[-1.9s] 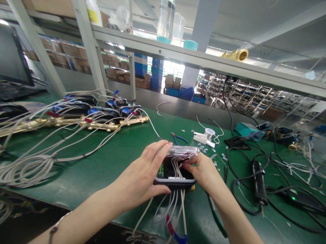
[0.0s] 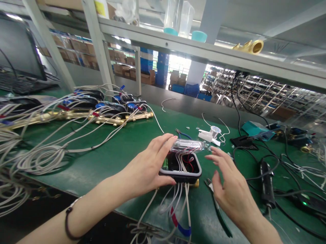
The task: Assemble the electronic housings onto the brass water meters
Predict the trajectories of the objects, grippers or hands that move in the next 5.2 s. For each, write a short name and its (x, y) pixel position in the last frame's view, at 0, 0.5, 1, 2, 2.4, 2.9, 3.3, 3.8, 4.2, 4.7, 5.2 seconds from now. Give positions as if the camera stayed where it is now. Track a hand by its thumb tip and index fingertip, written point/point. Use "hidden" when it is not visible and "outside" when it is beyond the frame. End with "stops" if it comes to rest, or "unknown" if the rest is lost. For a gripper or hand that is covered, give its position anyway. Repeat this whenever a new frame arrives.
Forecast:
brass water meter with clear-lidded black housing: (181, 166) (181, 163) (180, 166) (175, 175) (169, 186) (162, 235) (157, 230) (157, 219) (156, 219) (159, 210) (159, 211)
left hand: (173, 179)/(180, 138) (168, 186)/(177, 138) (165, 178)/(174, 148) (157, 191)/(160, 186) (165, 199)/(169, 196) (161, 223)/(151, 214) (161, 219)/(160, 194) (142, 205)/(147, 218) (139, 202)/(145, 217) (143, 195)/(148, 206) (144, 193)/(149, 203)
right hand: (216, 175)/(203, 154) (189, 178)/(202, 140) (192, 175)/(195, 152) (189, 201)/(186, 181) (180, 239)/(170, 211) (183, 180)/(173, 180) (166, 180)/(163, 195) (165, 188)/(162, 200) (158, 187)/(158, 201) (159, 179)/(161, 191) (158, 175)/(159, 191)

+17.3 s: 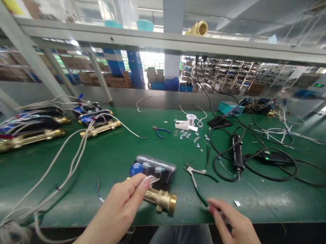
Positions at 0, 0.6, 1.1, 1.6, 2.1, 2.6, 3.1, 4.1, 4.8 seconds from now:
brass water meter with black housing and blue cap: (152, 182) (153, 190) (157, 190) (156, 189) (156, 190) (154, 190) stops
green-handled cutting pliers: hidden (201, 174) (210, 172) (185, 183) (179, 179) (177, 181) (180, 181) (165, 173) (187, 174)
small translucent blue seal clip: (158, 170) (158, 170) (158, 172) (158, 175) (158, 177) (158, 178) (115, 168) (131, 176) hidden
left hand: (151, 181)/(144, 199) (147, 194)/(146, 187) (159, 181)/(162, 176) (160, 182)/(161, 176) (157, 183)/(159, 176) (158, 183)/(160, 176) (126, 170)/(123, 166) (146, 172)/(145, 167) (135, 155)/(134, 159)

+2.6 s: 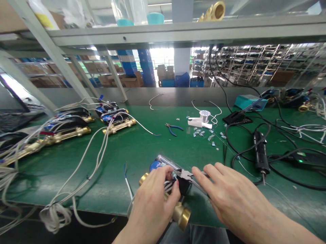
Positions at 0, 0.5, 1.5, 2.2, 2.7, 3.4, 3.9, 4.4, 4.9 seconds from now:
brass water meter with black housing and blue cap: (171, 188) (170, 188) (171, 187) (169, 187) (169, 187) (170, 192) (186, 195) (187, 193) (184, 192)
green-handled cutting pliers: (194, 180) (197, 180) (181, 171) (204, 173) (212, 176) (224, 181) (220, 198) (217, 198) (223, 195)
small translucent blue seal clip: (174, 176) (134, 164) (148, 172) hidden hidden hidden hidden hidden hidden
left hand: (175, 181)/(176, 173) (144, 167)/(141, 162) (162, 169)/(161, 164) (152, 152)/(151, 156) (191, 120)/(191, 123) (170, 176)/(171, 164) (182, 178)/(177, 168) (182, 179)/(175, 167) (177, 175)/(172, 165)
right hand: (212, 188)/(194, 172) (206, 186)/(193, 166) (191, 173)/(180, 160) (212, 184)/(201, 164) unknown

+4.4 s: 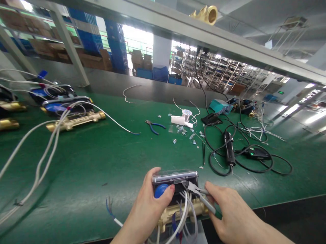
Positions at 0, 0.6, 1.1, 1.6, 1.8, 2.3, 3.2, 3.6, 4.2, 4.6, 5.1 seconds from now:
brass water meter with black housing and blue cap: (176, 197) (174, 196) (167, 192) (160, 188) (160, 190) (161, 190) (159, 191) (159, 190) (160, 193) (157, 194) (160, 188)
green-handled cutting pliers: (202, 195) (208, 192) (182, 150) stops
black tweezers: (203, 153) (203, 153) (203, 153) (203, 141) (206, 155) (209, 167) (183, 171) (180, 180) (171, 176) (164, 177) (162, 179)
right hand: (214, 213)/(210, 207) (216, 203)/(216, 202) (180, 156)/(187, 149) (202, 150)/(206, 147) (206, 157)/(207, 151) (213, 173)/(214, 177) (193, 170)/(190, 178) (194, 191)/(185, 181) (183, 179)/(175, 179) (180, 180)/(176, 183) (177, 191)/(169, 181)

